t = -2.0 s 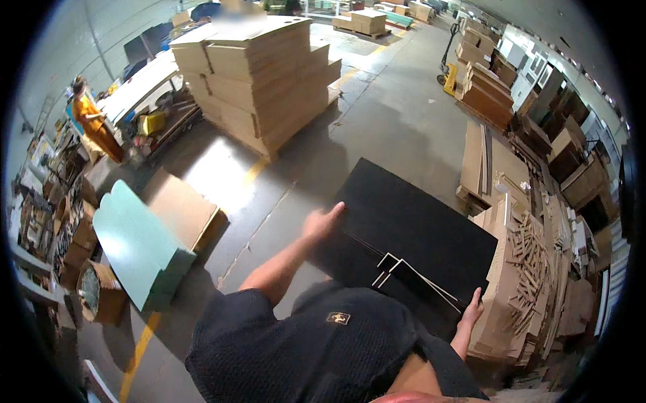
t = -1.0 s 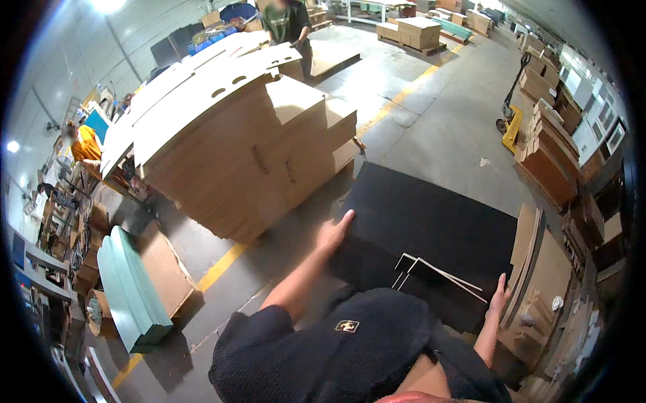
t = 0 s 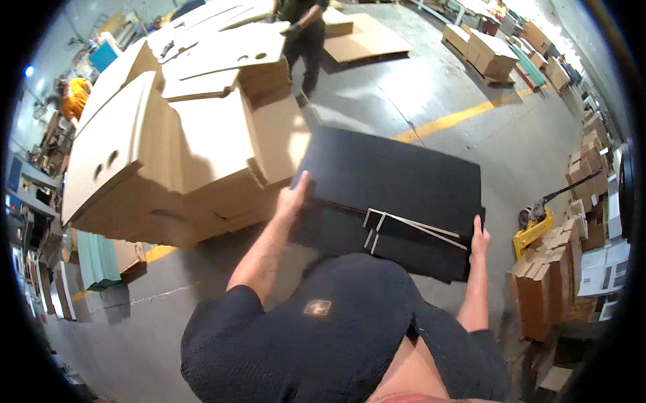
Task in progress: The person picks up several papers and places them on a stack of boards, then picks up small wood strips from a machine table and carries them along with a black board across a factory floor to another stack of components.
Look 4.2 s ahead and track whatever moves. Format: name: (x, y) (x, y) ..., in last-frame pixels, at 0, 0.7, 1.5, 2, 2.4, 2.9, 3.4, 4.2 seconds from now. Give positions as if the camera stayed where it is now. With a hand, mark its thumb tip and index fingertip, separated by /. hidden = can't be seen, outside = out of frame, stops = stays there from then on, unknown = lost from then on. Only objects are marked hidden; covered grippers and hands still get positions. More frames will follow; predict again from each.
stack of black boards: (388, 201) (352, 104) (302, 82) (272, 78) (265, 80) (263, 91) (260, 86) (254, 71)
left hand: (308, 174)/(303, 194) (282, 101)/(272, 127) (260, 99)/(265, 120) (234, 99)/(236, 122) (235, 107)/(241, 126) (234, 128)/(239, 147) (229, 120)/(238, 146) (221, 91)/(224, 113)
right hand: (479, 219)/(475, 225) (422, 74)/(423, 85) (337, 27)/(340, 35) (295, 25)/(299, 31) (279, 25)/(285, 30) (273, 37)/(280, 39) (292, 27)/(296, 35) (293, 26)/(293, 38)

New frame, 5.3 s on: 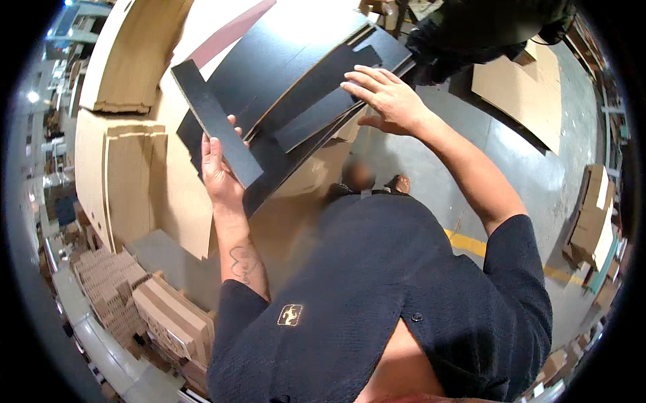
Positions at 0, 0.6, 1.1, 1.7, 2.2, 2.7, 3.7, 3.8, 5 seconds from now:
narrow black wood strip: (216, 123) (223, 150) (235, 122) (299, 97) (337, 88) (271, 64) (272, 72) stops
narrow black wood strip: (321, 114) (297, 96) (291, 111) (290, 111) (308, 91) (308, 91) (257, 78) (252, 80) (249, 75)
narrow black wood strip: hidden (312, 126) (312, 126) (312, 126) (350, 107) (349, 118) (429, 153) (429, 153) (502, 203)
left hand: (214, 140)/(217, 122) (233, 167)/(227, 152) (249, 159)/(227, 145) (284, 138)/(265, 106) (308, 120)/(306, 87) (253, 95)/(237, 70) (243, 83)/(252, 72) (240, 83)/(250, 72) (449, 215)/(457, 164)
right hand: (364, 116)/(347, 85) (357, 75)/(330, 53) (356, 95)/(334, 75) (360, 89)/(343, 61) (394, 96)/(401, 86) (394, 100)/(392, 102) (476, 153)/(474, 156) (475, 154)/(474, 157) (505, 182)/(503, 173)

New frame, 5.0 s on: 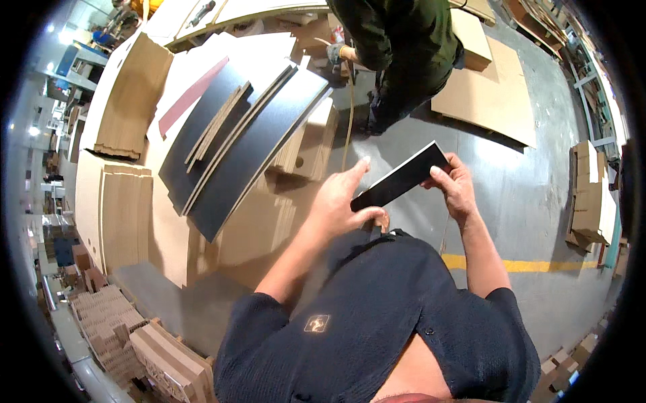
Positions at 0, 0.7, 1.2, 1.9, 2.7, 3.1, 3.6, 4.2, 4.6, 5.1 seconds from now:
narrow black wood strip: (400, 177) (367, 223) (266, 318) (195, 356) (104, 289) (121, 265) (67, 199) hidden hidden hidden
left hand: (377, 214)/(367, 161) (351, 243)/(346, 215) (280, 324)/(276, 307) (198, 370)/(189, 365) (183, 333)/(187, 332) (126, 301)/(127, 298) (121, 286)/(123, 285) (108, 264)/(110, 265) (90, 237)/(92, 237) (89, 232)/(91, 235)
right hand: (432, 170)/(432, 163) (380, 190)/(375, 163) (265, 253)/(273, 246) (192, 312)/(203, 317) (124, 289)/(128, 287) (136, 264)/(138, 265) (80, 196)/(83, 190) (110, 200)/(113, 198) (119, 221)/(121, 222) (77, 188)/(79, 185)

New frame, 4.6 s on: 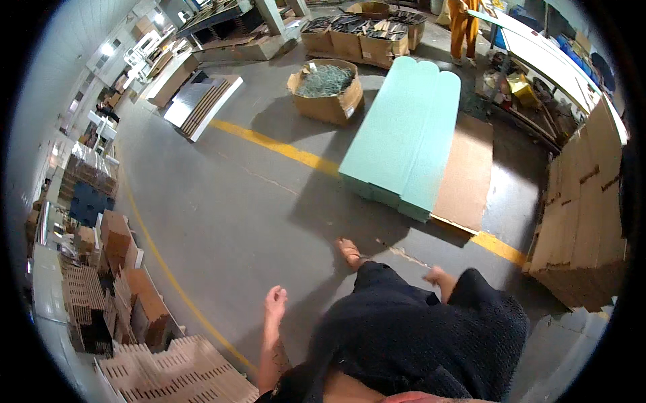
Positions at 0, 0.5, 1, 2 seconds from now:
left hand: (284, 290)/(281, 287) (249, 261)/(253, 268) (190, 179)/(192, 184) (147, 151)/(149, 153)
right hand: (420, 277)/(427, 281) (253, 132)/(257, 129) (282, 153)/(285, 155) (193, 119)/(197, 118)

